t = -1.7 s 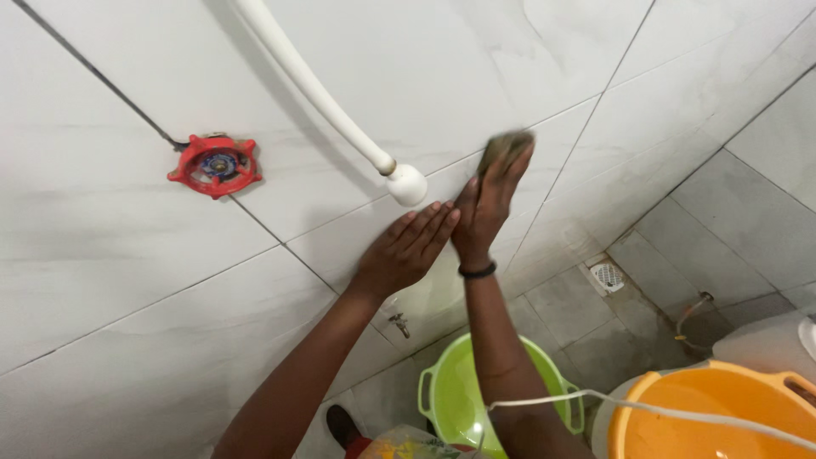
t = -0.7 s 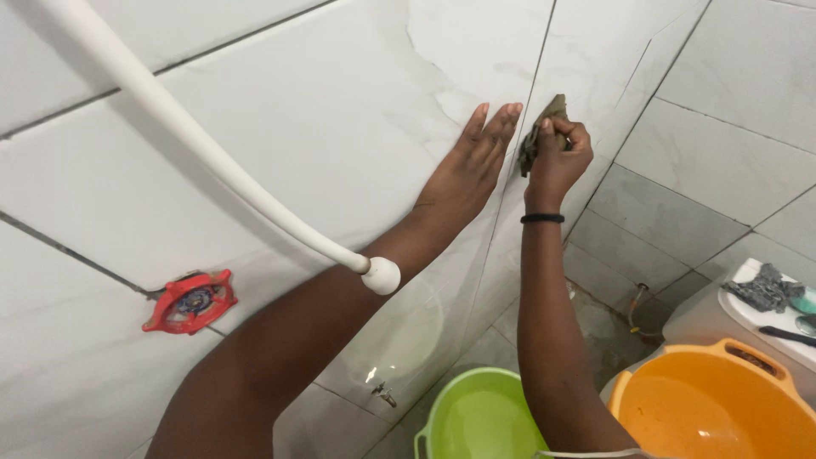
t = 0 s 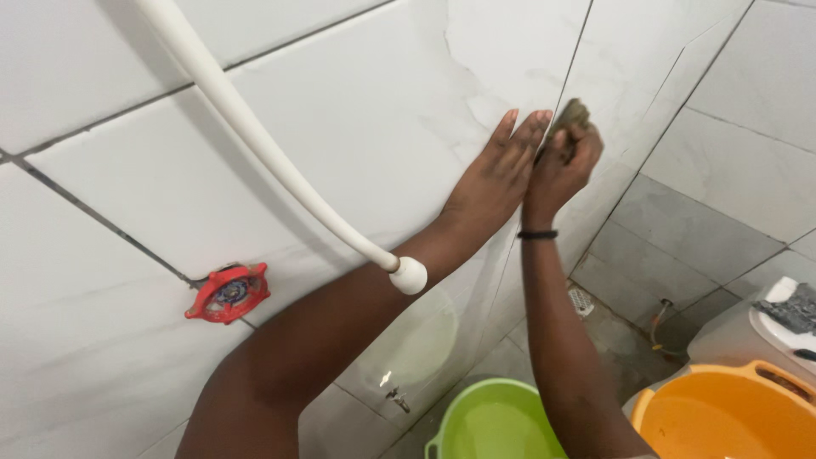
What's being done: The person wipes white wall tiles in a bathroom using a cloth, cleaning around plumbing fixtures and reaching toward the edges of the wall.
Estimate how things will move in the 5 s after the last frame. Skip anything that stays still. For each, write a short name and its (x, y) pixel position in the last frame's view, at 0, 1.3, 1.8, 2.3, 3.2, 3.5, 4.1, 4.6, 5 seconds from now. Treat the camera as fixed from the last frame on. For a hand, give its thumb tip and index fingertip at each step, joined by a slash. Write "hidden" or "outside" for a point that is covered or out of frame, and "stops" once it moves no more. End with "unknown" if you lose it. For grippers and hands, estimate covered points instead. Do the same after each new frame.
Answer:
olive green cleaning cloth: (569, 125) outside outside outside outside outside (0, 34) outside outside
left hand: (508, 184)/(538, 135) (619, 175)/(668, 115) (411, 111)/(427, 19) (216, 62)/outside (110, 75)/outside (120, 72)/outside (181, 170)/(59, 35) (373, 92)/outside (474, 57)/outside
right hand: (562, 128)/(569, 123) outside outside outside outside outside (120, 72)/outside outside outside

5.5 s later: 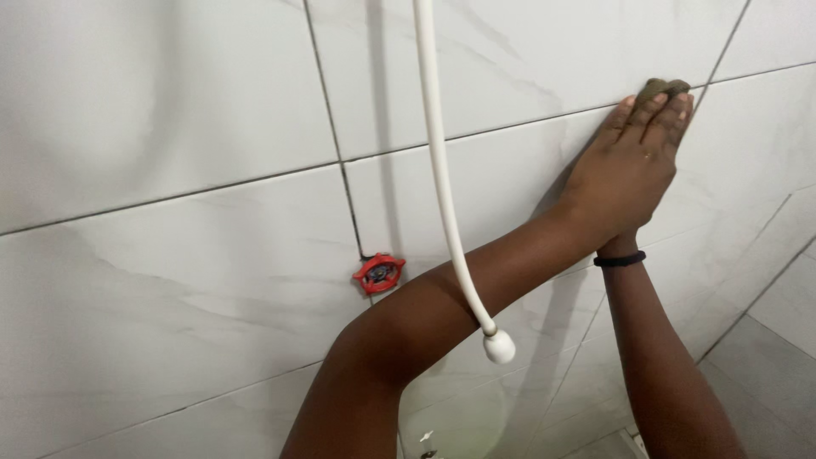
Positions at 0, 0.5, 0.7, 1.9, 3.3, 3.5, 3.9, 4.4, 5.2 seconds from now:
olive green cleaning cloth: (662, 93) (488, 87) (369, 77) (262, 418) (416, 391) (427, 403) (461, 400) (456, 321) (399, 175)
left hand: (656, 158)/(682, 100) (485, 171)/(509, 116) (393, 157)/(408, 94) (264, 421)/(244, 384) (407, 372)/(389, 377) (425, 372)/(420, 369) (440, 379)/(445, 357) (380, 296)/(383, 282) (399, 267)/(362, 237)
right hand: (591, 178)/(607, 150) (464, 137)/(510, 80) (361, 141)/(385, 68) (251, 402)/(239, 403) (461, 366)/(439, 352) (463, 370)/(449, 358) (502, 347)/(485, 347) (505, 310)/(485, 282) (352, 231)/(336, 200)

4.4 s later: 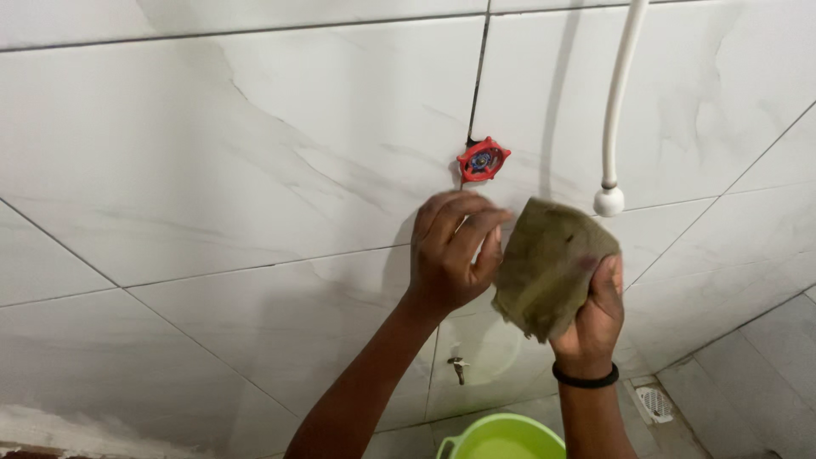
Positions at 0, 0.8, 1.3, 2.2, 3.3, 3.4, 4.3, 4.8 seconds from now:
olive green cleaning cloth: (552, 268) (542, 97) (588, 105) (641, 15) outside outside (309, 255) (382, 133)
left hand: (495, 225)/(504, 211) (509, 201)/(490, 159) (512, 207)/(482, 158) (513, 213)/(482, 161) (583, 44)/outside (557, 22)/outside (357, 281)/(293, 247) (404, 186)/(389, 112)
right hand: (617, 265)/(593, 234) (471, 154)/(459, 116) (540, 133)/(552, 93) (592, 22)/outside (423, 25)/outside outside (254, 318)/(219, 272) (397, 199)/(384, 137)

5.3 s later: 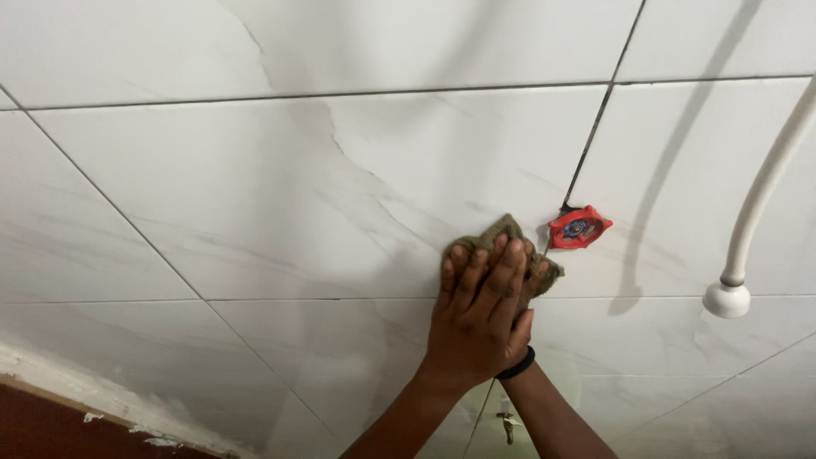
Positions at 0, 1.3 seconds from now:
olive green cleaning cloth: (504, 258) (648, 188)
left hand: (528, 308)/(519, 253) (562, 256)/(567, 214)
right hand: (532, 291)/(506, 246) (603, 208)/(582, 190)

